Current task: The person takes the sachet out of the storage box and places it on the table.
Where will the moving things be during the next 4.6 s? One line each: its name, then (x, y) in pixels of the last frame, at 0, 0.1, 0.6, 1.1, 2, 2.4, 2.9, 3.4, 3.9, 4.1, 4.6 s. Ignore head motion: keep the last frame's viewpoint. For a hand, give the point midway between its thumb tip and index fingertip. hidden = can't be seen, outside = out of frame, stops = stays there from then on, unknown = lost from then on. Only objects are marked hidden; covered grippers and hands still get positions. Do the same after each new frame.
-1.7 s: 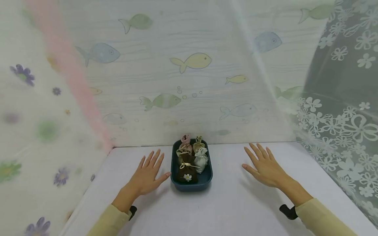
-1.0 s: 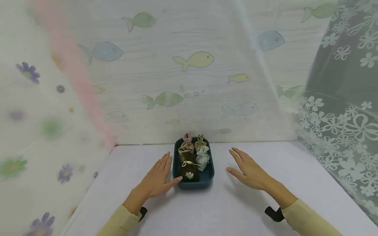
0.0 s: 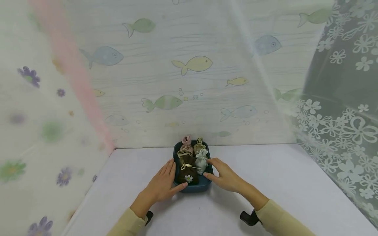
dark brown sachet with white flower: (187, 171) (187, 171) (187, 171) (187, 171) (186, 173) (188, 169) (191, 165) (201, 162) (211, 160) (215, 158) (224, 156)
right hand: (203, 166) (201, 167) (193, 169) (189, 168) (188, 170) (190, 165) (195, 161) (204, 159) (214, 156) (217, 155) (227, 153)

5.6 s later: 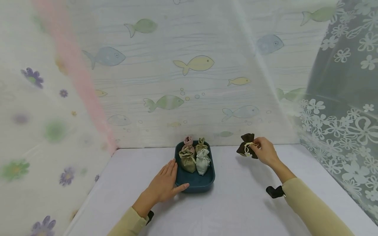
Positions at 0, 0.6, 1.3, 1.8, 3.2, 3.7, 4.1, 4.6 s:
dark brown sachet with white flower: (247, 147) (253, 149) (254, 152) (256, 150) stops
right hand: (251, 144) (256, 147) (257, 150) (259, 150) (218, 157) (208, 159) (204, 161) (201, 161)

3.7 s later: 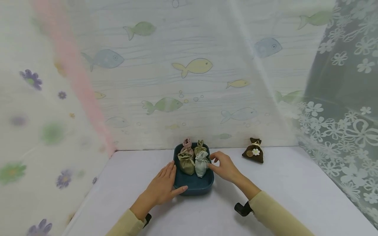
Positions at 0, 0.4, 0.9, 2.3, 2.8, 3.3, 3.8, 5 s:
white sachet: (201, 165) (201, 165) (199, 164) (213, 156) (227, 153) (231, 153) stops
right hand: (207, 161) (202, 163) (200, 163) (213, 153) (229, 151) (234, 151) (234, 152) (227, 156)

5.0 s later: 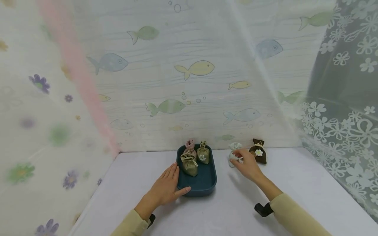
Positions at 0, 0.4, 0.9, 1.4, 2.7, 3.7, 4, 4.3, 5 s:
plain khaki sachet: (190, 165) (190, 165) (190, 165) (190, 165) (189, 165) (189, 165) (190, 162) (191, 160) (201, 162)
right hand: (230, 156) (219, 160) (210, 160) (199, 159) (189, 159) (188, 160) (189, 158) (191, 156) (200, 158)

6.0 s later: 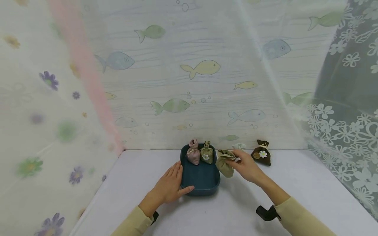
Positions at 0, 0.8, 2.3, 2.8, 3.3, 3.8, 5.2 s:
plain khaki sachet: (225, 163) (244, 165) (256, 166) stops
right hand: (224, 158) (244, 161) (258, 161) (261, 163) (260, 170) (244, 168) (215, 149)

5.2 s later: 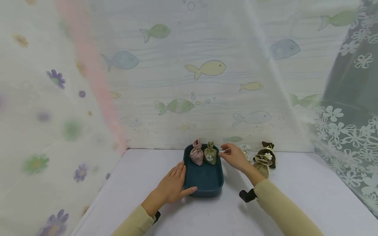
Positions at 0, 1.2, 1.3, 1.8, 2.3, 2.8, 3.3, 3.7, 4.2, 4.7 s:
olive sachet with white flower: (210, 155) (210, 155) (210, 155) (210, 156) (209, 156) (210, 157) (216, 156) (226, 156) (238, 161) (236, 170)
right hand: (218, 150) (209, 151) (209, 152) (209, 154) (209, 152) (210, 153) (215, 152) (226, 153) (238, 159) (237, 166)

